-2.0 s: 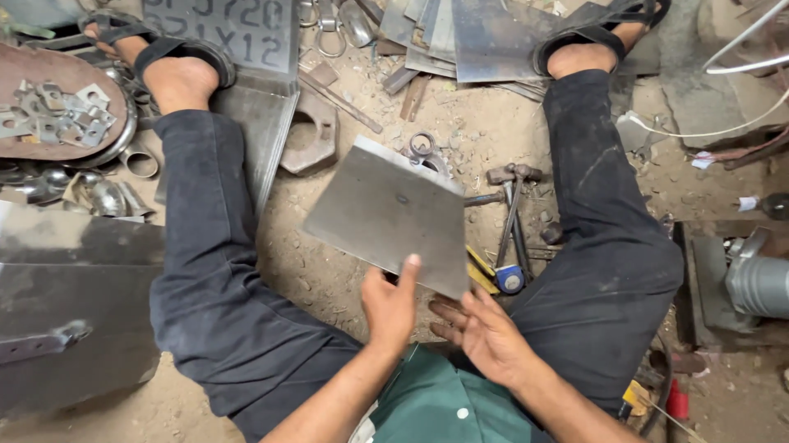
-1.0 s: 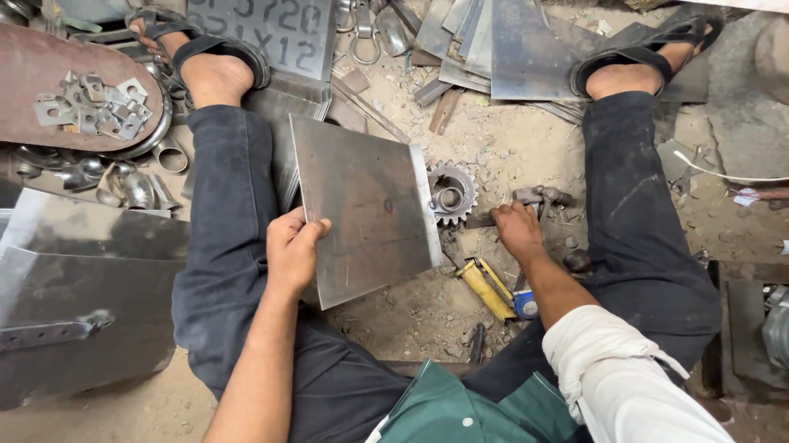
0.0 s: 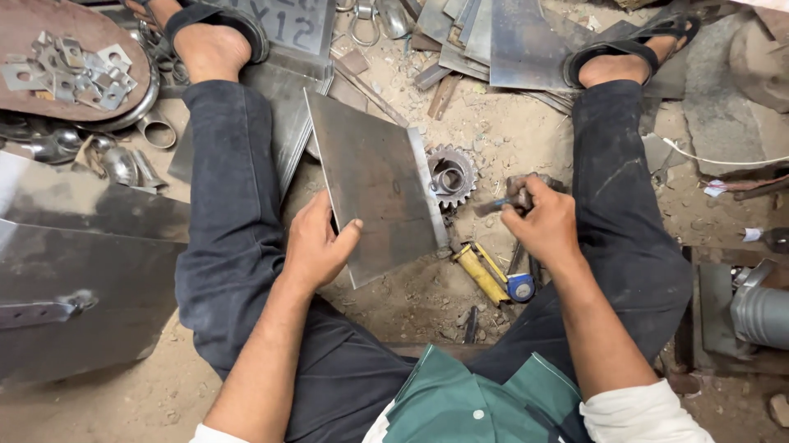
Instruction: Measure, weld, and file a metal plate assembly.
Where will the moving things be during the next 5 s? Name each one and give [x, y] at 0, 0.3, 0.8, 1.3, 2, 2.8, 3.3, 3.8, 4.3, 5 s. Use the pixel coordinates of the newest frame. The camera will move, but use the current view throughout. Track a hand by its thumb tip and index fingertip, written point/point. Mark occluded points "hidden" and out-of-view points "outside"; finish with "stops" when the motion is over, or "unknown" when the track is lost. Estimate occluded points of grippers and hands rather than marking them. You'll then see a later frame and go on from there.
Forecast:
steel chisel with blue marking: [502, 204] [444, 187] [452, 178] [451, 180] [455, 181] [457, 180] [468, 170] [472, 177] [494, 169] [475, 182]
left hand: [355, 223]/[347, 189] [356, 225]/[349, 193] [352, 226]/[347, 195] [352, 223]/[347, 192] [354, 223]/[349, 196] [342, 220]/[341, 186] [330, 223]/[331, 185] [314, 212]/[318, 185] [311, 200]/[311, 187] [327, 194]/[327, 180]
right hand: [506, 205]/[514, 192] [444, 195]/[448, 175] [451, 183]/[457, 166] [452, 190]/[457, 176] [456, 192]/[459, 178] [456, 193]/[458, 177] [467, 183]/[477, 169] [470, 188]/[478, 174] [492, 174]/[504, 160] [472, 181]/[477, 169]

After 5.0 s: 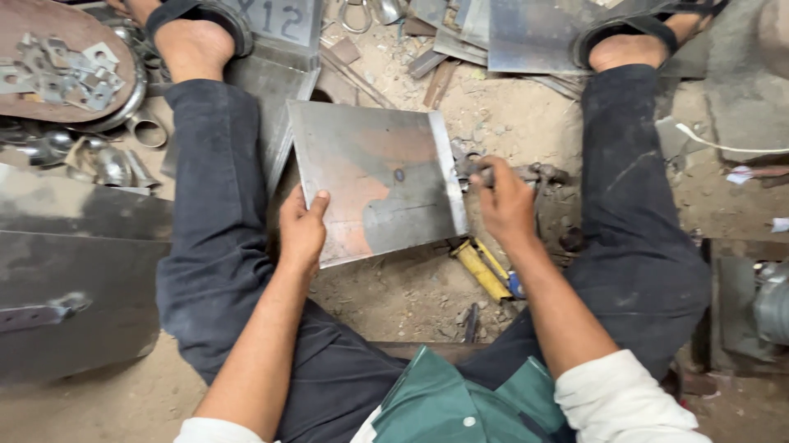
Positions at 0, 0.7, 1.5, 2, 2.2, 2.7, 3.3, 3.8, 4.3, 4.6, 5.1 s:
steel chisel with blue marking: [478, 177] [462, 185] [430, 174] [441, 184] [403, 212] [419, 220] [417, 204] [400, 217] [421, 197] [401, 221] [476, 187]
right hand: [476, 176]/[481, 162] [465, 194]/[462, 174] [434, 187]/[438, 173] [452, 193]/[437, 174] [420, 227]/[397, 217] [430, 232]/[410, 214] [427, 208]/[412, 207] [418, 213]/[401, 205] [425, 198]/[421, 187] [409, 223]/[396, 215] [474, 190]/[488, 166]

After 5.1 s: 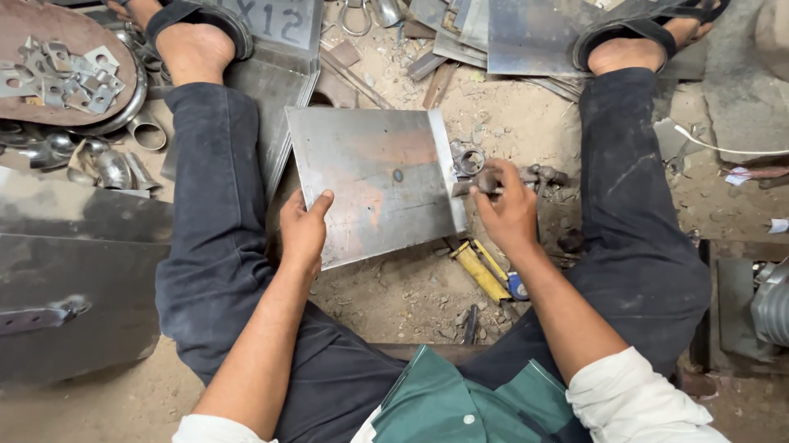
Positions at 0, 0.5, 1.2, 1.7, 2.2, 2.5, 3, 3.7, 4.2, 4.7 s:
square steel plate with welded strap: [376, 183] [375, 180] [374, 180] [376, 181] [373, 182] [377, 182] [374, 182] [376, 185] [402, 179] [423, 199]
steel chisel with blue marking: [478, 186] [459, 210] [457, 198] [453, 196] [447, 173] [456, 205] [453, 200] [454, 207] [492, 206] [507, 203]
left hand: [328, 193]/[327, 182] [336, 197]/[333, 182] [337, 197]/[332, 182] [337, 195]/[331, 180] [334, 196]/[330, 181] [337, 196]/[334, 183] [334, 193]/[333, 182] [330, 192]/[332, 182] [370, 218]/[331, 148] [392, 225]/[418, 202]
right hand: [476, 189]/[489, 164] [462, 235]/[462, 202] [455, 225]/[455, 206] [444, 222]/[448, 209] [442, 204]/[447, 192] [450, 222]/[456, 214] [440, 232]/[445, 214] [442, 237]/[453, 223] [509, 204]/[513, 197] [530, 195]/[530, 196]

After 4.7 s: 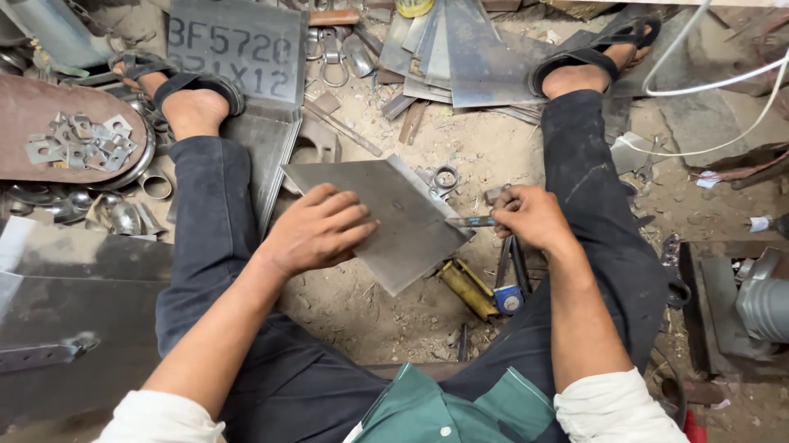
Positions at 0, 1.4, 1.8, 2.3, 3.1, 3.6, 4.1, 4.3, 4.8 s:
square steel plate with welded strap: [382, 219] [350, 218] [350, 219] [345, 218] [363, 215] [378, 212] [376, 214] [375, 212] [371, 218]
steel chisel with blue marking: [476, 221] [369, 263] [372, 272] [387, 247] [441, 202] [452, 199] [440, 206] [457, 193] [430, 208]
left hand: [357, 244]/[377, 222] [277, 213]/[295, 206] [279, 213]/[296, 206] [278, 213]/[292, 203] [307, 209]/[322, 197] [347, 212]/[352, 202] [344, 213]/[350, 201] [341, 215]/[344, 199] [334, 217]/[339, 203]
right hand: [495, 212]/[496, 213] [379, 300]/[379, 285] [374, 311]/[377, 290] [372, 276]/[380, 262] [447, 201]/[460, 185] [447, 205]/[480, 191] [435, 212]/[460, 196] [451, 200]/[481, 193] [426, 215]/[438, 199]

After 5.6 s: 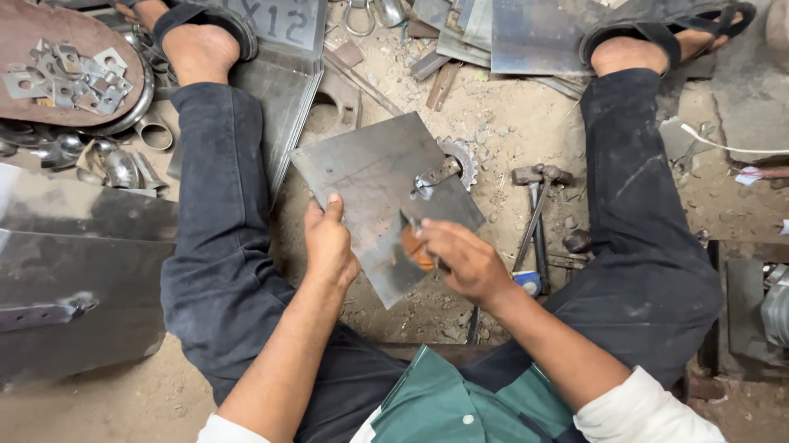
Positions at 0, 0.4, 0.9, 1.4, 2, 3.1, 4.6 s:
steel chisel with blue marking: [422, 234] [428, 212] [424, 228] [508, 381] [499, 398] [450, 200] [381, 246]
left hand: [335, 195]/[341, 185] [339, 195]/[346, 187] [339, 195]/[347, 187] [343, 193]/[349, 185] [343, 192]/[348, 183] [358, 199]/[344, 179] [302, 206]/[343, 190]
right hand: [437, 253]/[429, 246] [442, 237]/[429, 229] [436, 236]/[423, 227] outside outside [448, 206]/[453, 191] [397, 263]/[387, 259]

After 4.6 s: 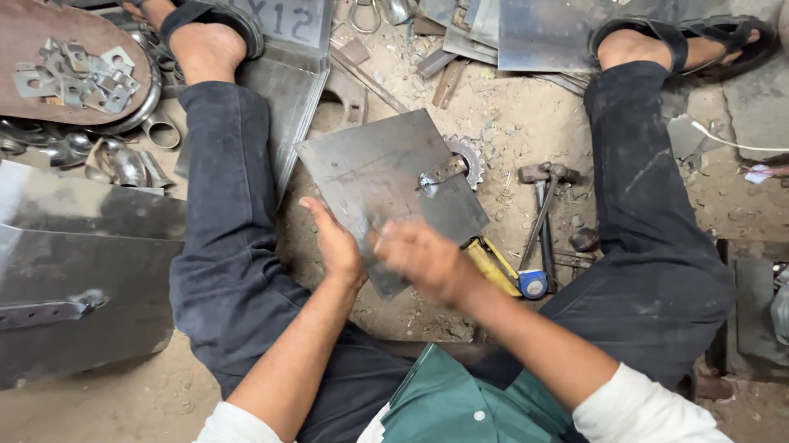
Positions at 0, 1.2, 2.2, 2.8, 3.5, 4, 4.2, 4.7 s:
square steel plate with welded strap: [393, 198] [398, 202] [398, 199] [410, 201] [407, 203] [405, 204] [397, 198] [423, 188]
steel chisel with blue marking: [382, 241] [412, 170] [502, 178] [493, 195] [518, 191] [515, 183] [525, 192] [531, 191]
left hand: [301, 203]/[343, 185] [318, 204]/[355, 190] [358, 193]/[362, 185] [388, 200]/[393, 195] [374, 212]/[383, 222] [373, 215]/[373, 229] [355, 213]/[366, 209] [407, 228]/[406, 241]
right hand: [399, 259]/[389, 254] [412, 161]/[410, 153] [509, 185]/[513, 181] [497, 206]/[500, 187] [507, 200]/[509, 196] [508, 187]/[504, 173] [529, 201]/[535, 189] [498, 221]/[487, 228]

